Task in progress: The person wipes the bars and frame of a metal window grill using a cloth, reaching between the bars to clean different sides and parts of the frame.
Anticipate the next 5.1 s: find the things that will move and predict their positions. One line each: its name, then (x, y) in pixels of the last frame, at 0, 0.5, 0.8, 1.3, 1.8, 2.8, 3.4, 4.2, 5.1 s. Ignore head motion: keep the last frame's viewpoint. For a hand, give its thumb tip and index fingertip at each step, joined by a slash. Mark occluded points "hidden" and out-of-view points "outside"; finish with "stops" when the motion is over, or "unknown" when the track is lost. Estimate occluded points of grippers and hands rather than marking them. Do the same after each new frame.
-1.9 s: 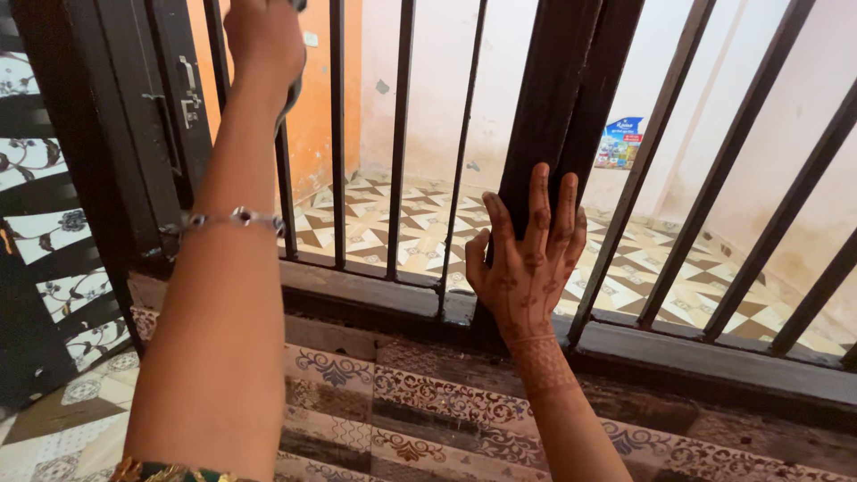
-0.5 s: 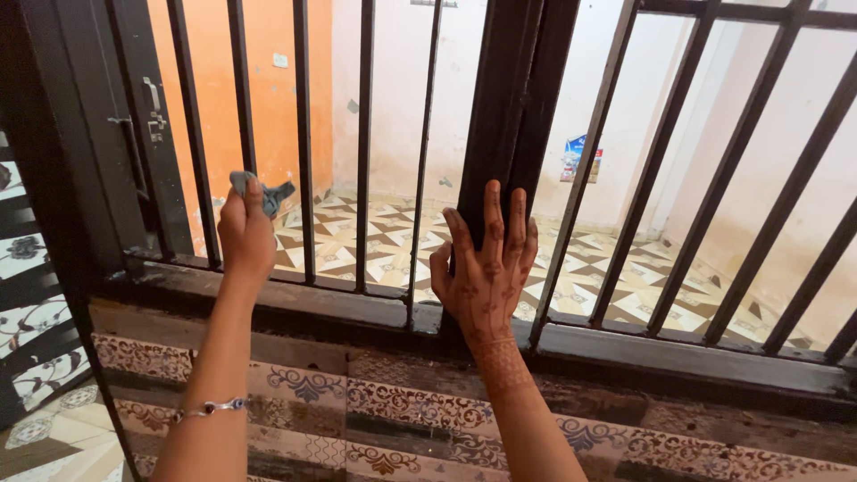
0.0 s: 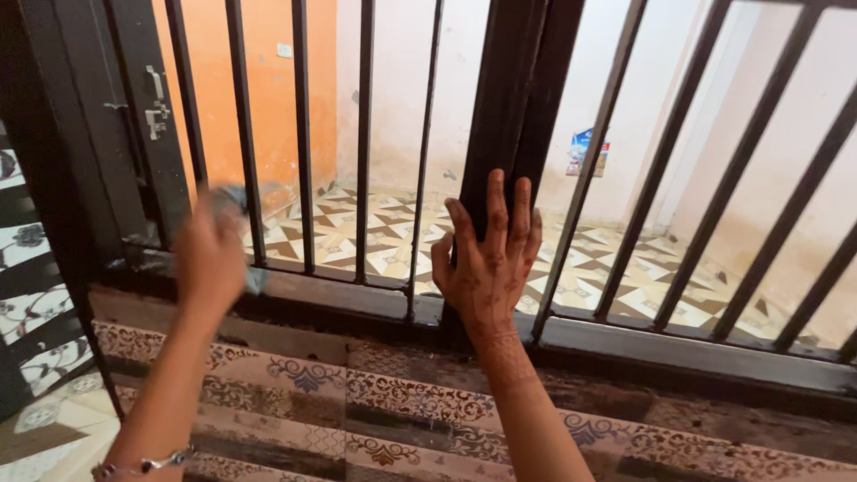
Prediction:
grey-blue cleaning cloth: (236, 212) (197, 89) (201, 105) (209, 158) (213, 206) (142, 104) (155, 172) (155, 212) (122, 118)
left hand: (228, 212)/(231, 194) outside/(186, 24) (181, 63)/(199, 94) (197, 132)/(217, 157) (203, 184)/(220, 206) (100, 22)/(131, 65) (129, 112)/(155, 139) (157, 202)/(157, 208) (70, 17)/(68, 12)
right hand: (456, 233)/(452, 202) (452, 236)/(447, 203) (452, 235)/(449, 203) (453, 237)/(451, 206) (455, 239)/(451, 206) (452, 248)/(451, 222) (454, 246)/(450, 220) (295, 230)/(282, 188) (257, 206)/(228, 136)

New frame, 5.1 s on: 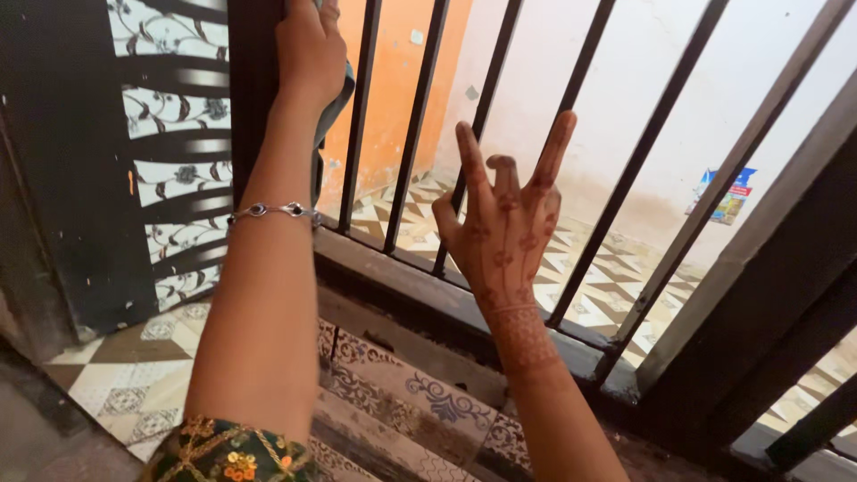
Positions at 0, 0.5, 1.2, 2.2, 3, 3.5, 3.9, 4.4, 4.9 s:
grey-blue cleaning cloth: (337, 94) (314, 98) (293, 160) outside (248, 222) (369, 280) (289, 235) (383, 266) (437, 292)
left hand: outside (319, 61)/(317, 67) (311, 159)/(309, 159) outside (277, 245)/(236, 214) (366, 304)/(363, 263) (337, 244)/(326, 244) (401, 268)/(374, 267) (540, 335)/(523, 341)
right hand: (456, 195)/(462, 124) (448, 187)/(451, 114) (448, 187)/(451, 114) (450, 186)/(448, 114) (440, 187)/(441, 117) (467, 245)/(438, 191) (506, 250)/(487, 204) (530, 238)/(531, 206) (550, 256)/(559, 203)

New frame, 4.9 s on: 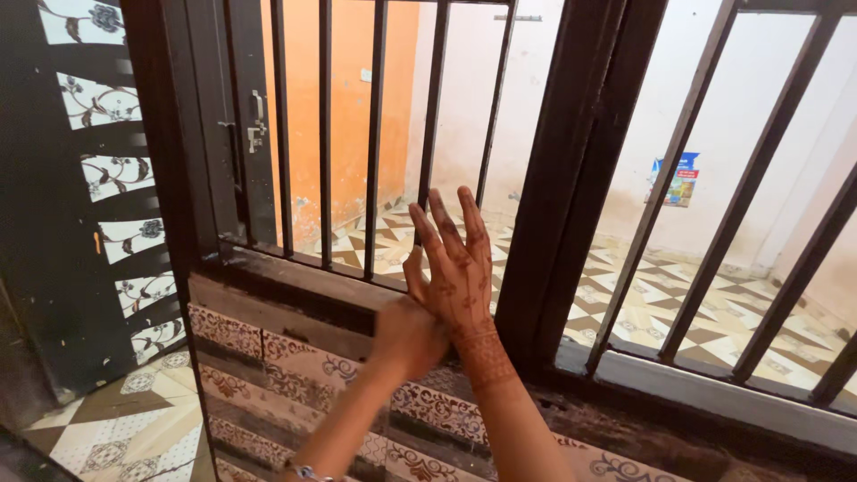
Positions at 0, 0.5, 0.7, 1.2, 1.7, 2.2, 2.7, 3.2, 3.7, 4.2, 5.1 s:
grey-blue cleaning cloth: (346, 298) (401, 318) (339, 301) (287, 278) (408, 334) (483, 290) (608, 53) (569, 141) (500, 256) (494, 285) (576, 195)
left hand: (444, 325)/(433, 333) (409, 338)/(408, 317) (347, 322)/(344, 292) (312, 302)/(301, 275) (441, 372)/(448, 329) (457, 258)/(464, 245) (510, 135)/(510, 151) (499, 128)/(510, 152) (495, 121)/(507, 139) (498, 140)/(505, 140) (488, 174)/(496, 164)
right hand: (424, 250)/(413, 202) (423, 253)/(408, 210) (426, 253)/(407, 212) (429, 256)/(409, 216) (424, 284)/(404, 247) (498, 278)/(472, 236) (539, 104)/(533, 48) (512, 177)/(528, 116) (461, 289)/(470, 270) (458, 316)/(469, 280) (562, 245)/(518, 217)

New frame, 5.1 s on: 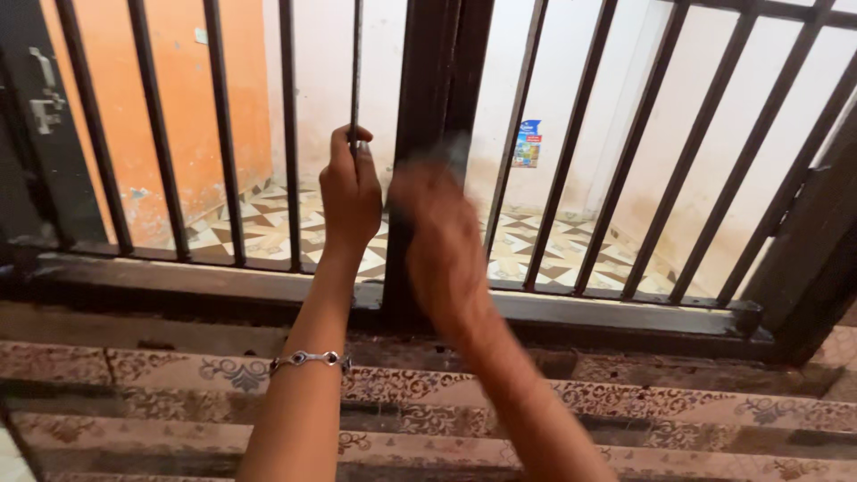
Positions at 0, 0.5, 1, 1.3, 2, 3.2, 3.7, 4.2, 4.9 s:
grey-blue cleaning cloth: (439, 158) (448, 108) (408, 289) (517, 181) (522, 40) (490, 207) (491, 216) (498, 253) (493, 295)
left hand: (360, 146)/(365, 137) (359, 147)/(363, 132) (419, 154)/(371, 142) (421, 161)/(371, 148) (422, 160)/(374, 150) (423, 161)/(377, 149) (427, 164)/(375, 150) (423, 164)/(368, 145) (540, 158)/(538, 112)
right hand: (434, 205)/(391, 183) (437, 157)/(422, 111) (427, 327)/(396, 306) (534, 204)/(526, 196) (518, 42)/(518, 36) (486, 218)/(484, 219) (485, 222)/(481, 229) (484, 264)/(484, 259) (513, 327)/(492, 303)

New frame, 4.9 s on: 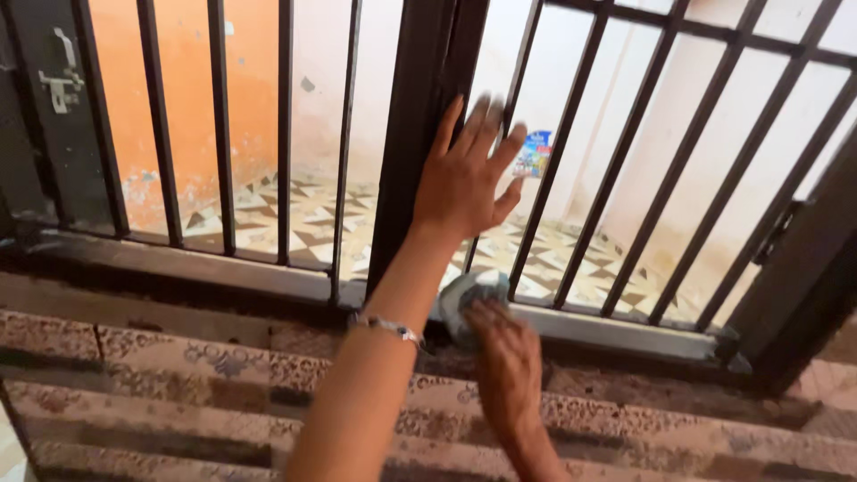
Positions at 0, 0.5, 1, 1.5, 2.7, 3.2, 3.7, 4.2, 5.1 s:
grey-blue cleaning cloth: (471, 297) (489, 311) (622, 196) (565, 87) (522, 233) (608, 240) (583, 118) (590, 114) (547, 236)
left hand: (521, 167)/(520, 122) (497, 168)/(505, 159) (497, 168)/(504, 155) (497, 176)/(505, 158) (498, 189)/(504, 173) (523, 214)/(541, 186) (539, 198)/(527, 187) (548, 201)/(539, 184) (547, 192)/(527, 195)
right hand: (489, 329)/(469, 305) (490, 323)/(488, 311) (647, 175)/(655, 161) (568, 78)/(582, 73) (520, 232)/(531, 236) (635, 240)/(615, 239) (607, 64)/(605, 77) (609, 93)/(605, 100) (565, 226)/(557, 235)

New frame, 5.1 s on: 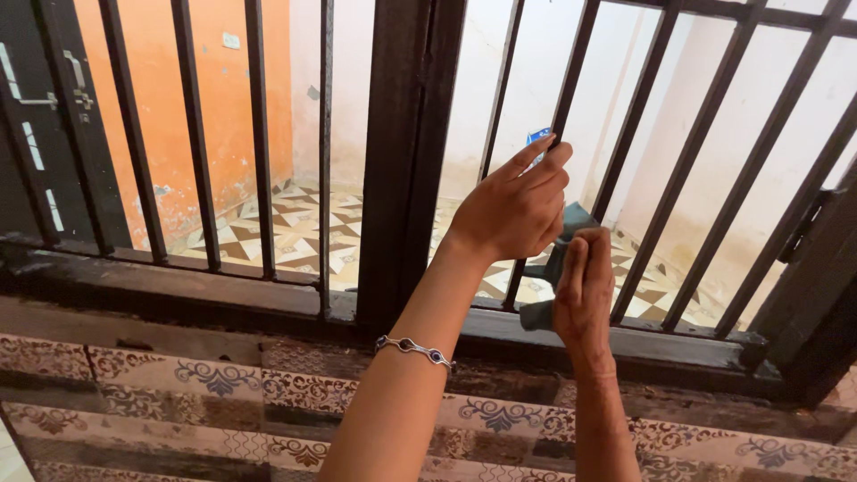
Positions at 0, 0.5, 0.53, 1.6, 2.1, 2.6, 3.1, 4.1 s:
grey-blue cleaning cloth: (562, 248) (562, 261) (561, 265) (679, 121) (643, 193) (603, 281) (615, 294) (593, 298)
left hand: (562, 201)/(539, 204) (565, 200)/(549, 193) (565, 200)/(548, 194) (574, 199)/(550, 199) (563, 199)/(543, 204) (571, 195)/(542, 204) (570, 210)/(539, 219) (589, 219)/(552, 246)
right hand: (582, 237)/(573, 247) (546, 282)/(554, 281) (546, 289)/(554, 285) (746, 55)/(722, 76) (681, 153)/(661, 172) (628, 252)/(626, 267) (607, 286)/(634, 288) (585, 311)/(584, 298)

